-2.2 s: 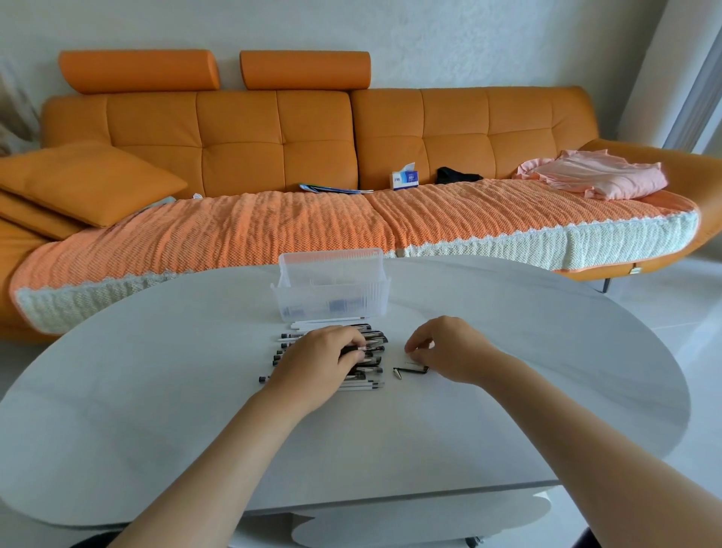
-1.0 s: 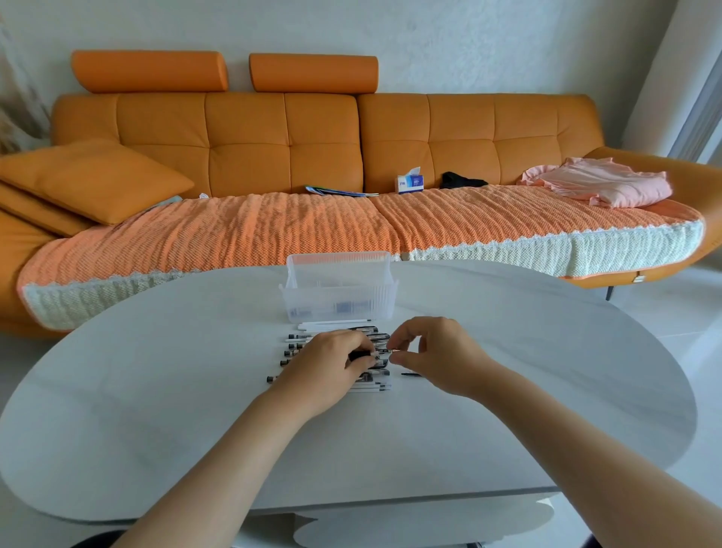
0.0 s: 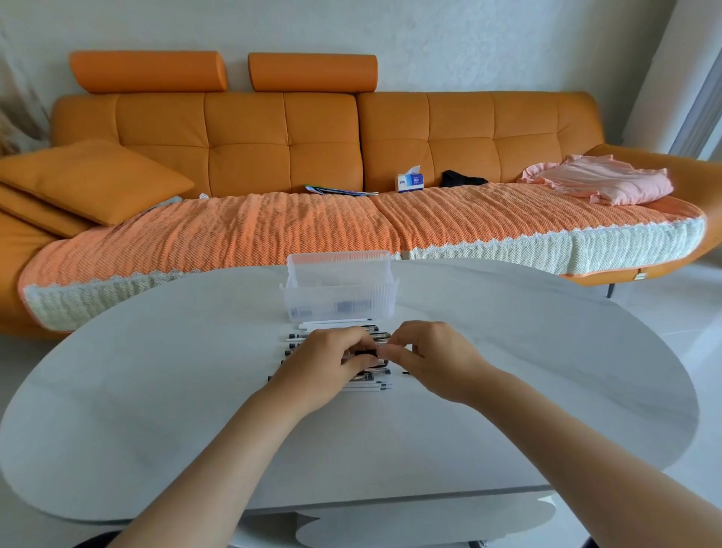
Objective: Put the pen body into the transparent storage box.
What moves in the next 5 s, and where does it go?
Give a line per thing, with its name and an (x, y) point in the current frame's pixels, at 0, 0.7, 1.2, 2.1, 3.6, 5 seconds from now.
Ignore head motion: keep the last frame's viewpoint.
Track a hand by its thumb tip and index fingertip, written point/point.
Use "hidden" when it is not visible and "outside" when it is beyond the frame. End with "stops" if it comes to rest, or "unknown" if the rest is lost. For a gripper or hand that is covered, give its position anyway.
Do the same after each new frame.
clear gel pen with black grip: (354, 354) (359, 354) (362, 355) (358, 354) (346, 363) (342, 296)
clear pen cap with black clip: (406, 373) hidden hidden (413, 374) (373, 359) hidden
left hand: (379, 356)/(378, 355) (381, 358)/(380, 354) (385, 359)/(381, 355) (374, 358)/(378, 349) (353, 363)/(364, 359) (310, 324)/(301, 277)
right hand: (380, 347)/(383, 356) (388, 350)/(391, 357) (386, 356)/(387, 353) (415, 371)/(410, 365) (367, 361)/(385, 379) (344, 281)/(360, 290)

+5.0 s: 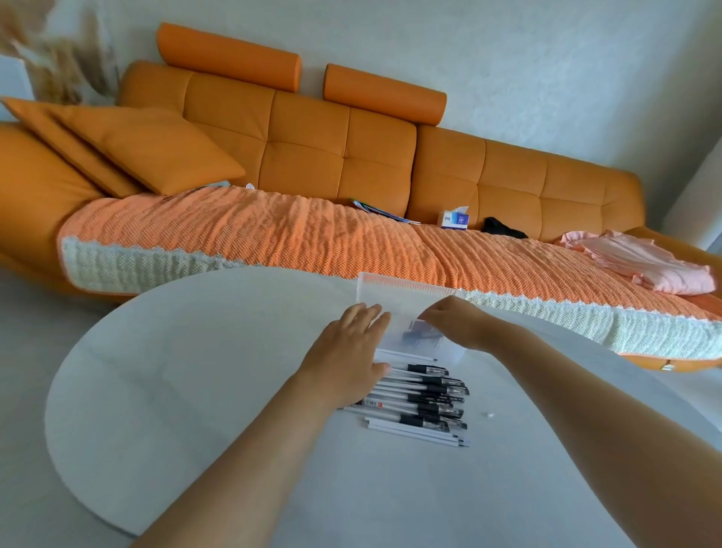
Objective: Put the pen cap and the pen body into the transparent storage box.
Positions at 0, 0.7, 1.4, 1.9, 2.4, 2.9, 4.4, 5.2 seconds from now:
left hand: (392, 355)/(389, 303) (428, 383)/(434, 357) (440, 448)/(439, 446) (457, 451)/(449, 448) (454, 409)/(451, 412) (451, 405)/(452, 409) (450, 445)/(452, 439) (438, 408)/(442, 381)
right hand: (425, 315)/(433, 327) (491, 383)/(472, 385) (491, 413)/(480, 409) (489, 424)/(478, 417) (494, 396)/(499, 419) (473, 409)/(475, 412) (463, 417)/(458, 416) (481, 393)/(476, 398)

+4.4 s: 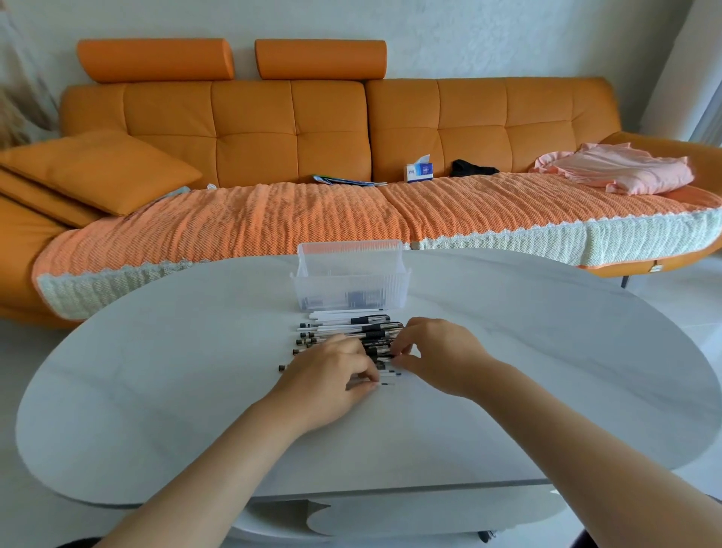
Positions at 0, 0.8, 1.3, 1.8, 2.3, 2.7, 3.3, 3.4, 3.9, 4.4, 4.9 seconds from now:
clear pen cap with black clip: hidden hidden (388, 347) (390, 347) (393, 348) (423, 356) hidden hidden hidden hidden hidden
left hand: (377, 379)/(380, 374) (365, 350)/(366, 326) (378, 350)/(372, 343) (380, 358)/(371, 351) (364, 349)/(362, 341) (359, 349)/(364, 342) (374, 352)/(378, 342) (377, 355)/(378, 344) (374, 351)/(375, 352) (377, 358)/(374, 342) (365, 346)/(364, 352)
right hand: (392, 353)/(391, 354) (403, 328)/(399, 333) (387, 343)/(390, 351) (387, 349)/(390, 356) (390, 347)/(389, 344) (424, 355)/(418, 349) (394, 347)/(386, 347) (394, 345)/(392, 352) (390, 351)/(394, 343) (384, 362)/(390, 346) (386, 348)/(387, 350)

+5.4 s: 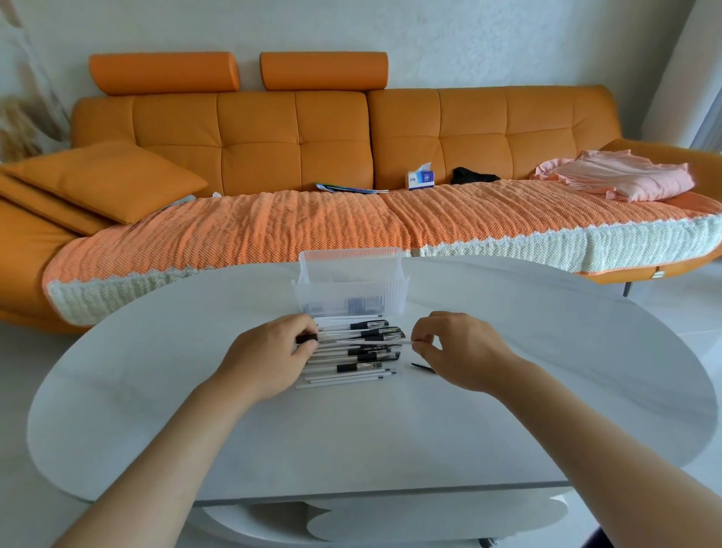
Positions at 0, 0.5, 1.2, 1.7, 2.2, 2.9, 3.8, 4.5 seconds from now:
clear gel pen with black grip: (300, 338) (343, 357) (338, 370) (340, 367) (330, 333) (306, 338) (317, 306) (316, 325)
thin white pen refill: (367, 342) (370, 360) (355, 389) stops
thin white pen refill: hidden hidden hidden hidden hidden hidden (349, 316) (364, 325)
left hand: (314, 339)/(316, 337) (361, 360)/(361, 356) (355, 382)/(358, 368) (356, 373)/(362, 359) (340, 331)/(348, 327) (316, 339)/(322, 329) (326, 314)/(329, 293) (330, 319)/(335, 318)
right hand: (417, 338)/(413, 344) (394, 354)/(392, 356) (421, 350)/(417, 350) (412, 341)/(406, 342) (384, 305)/(370, 301) (380, 310)/(369, 319) (373, 312)/(364, 315) (411, 325)/(391, 327)

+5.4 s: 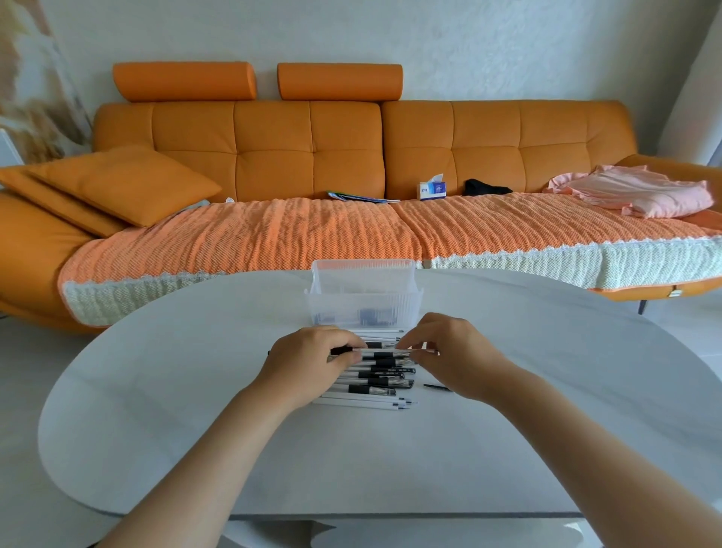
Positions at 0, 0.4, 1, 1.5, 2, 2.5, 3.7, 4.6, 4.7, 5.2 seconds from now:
clear gel pen with black grip: (337, 350) (340, 351) (360, 356) (378, 354) (387, 363) (380, 368) (373, 363) (380, 360) stops
left hand: (359, 349)/(364, 339) (361, 349)/(365, 345) (385, 357)/(383, 348) (398, 351)/(399, 348) (409, 359)/(411, 364) (400, 367)/(400, 366) (393, 363)/(398, 362) (399, 365)/(399, 358) stops
right hand: (412, 351)/(395, 347) (414, 346)/(406, 338) (395, 351)/(386, 345) (407, 348)/(403, 355) (423, 364)/(423, 365) (437, 401)/(434, 395) (407, 365)/(407, 362) (399, 360)/(402, 360) (405, 365)/(409, 359) (405, 359)/(411, 367)

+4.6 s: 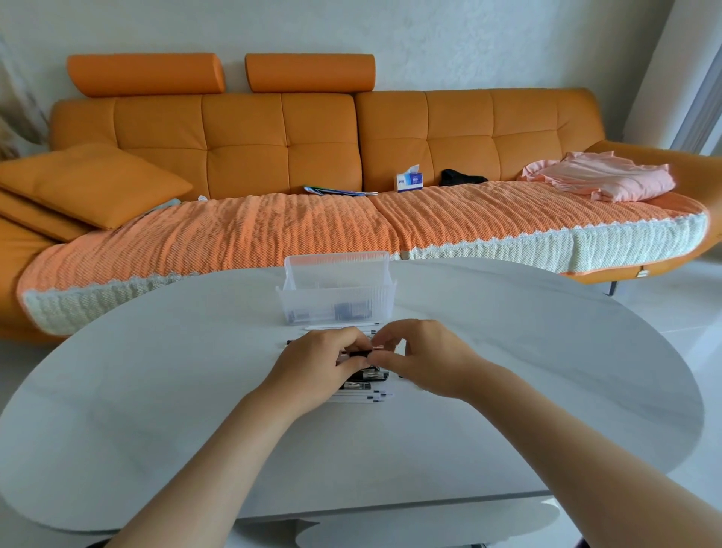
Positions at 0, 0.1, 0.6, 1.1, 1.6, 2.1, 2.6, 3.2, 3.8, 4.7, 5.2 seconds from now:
clear gel pen with black grip: (353, 354) (355, 353) (355, 355) (356, 350) (359, 342) (357, 346) (357, 348) (356, 352) (344, 313) (329, 293) hidden
clear pen cap with black clip: (409, 377) (409, 377) (409, 377) (409, 377) (414, 378) (409, 341) (396, 345) (375, 353) hidden hidden hidden
left hand: (371, 358)/(372, 351) (371, 357)/(373, 350) (370, 360)/(374, 354) (368, 356)/(373, 347) (360, 342)/(369, 332) (363, 346)/(368, 342) (368, 347)/(374, 344) (354, 351)/(364, 344) (322, 316)/(324, 298) (311, 315)/(303, 277) (333, 340)/(334, 325)
right hand: (371, 353)/(375, 353) (378, 357)/(381, 352) (378, 352)/(385, 359) (381, 345)/(382, 356) (414, 371)/(413, 374) (401, 345)/(401, 340) (384, 346)/(380, 339) (376, 346)/(384, 369) (375, 312)/(358, 306) (336, 295)/(326, 293) (378, 325)/(364, 329)

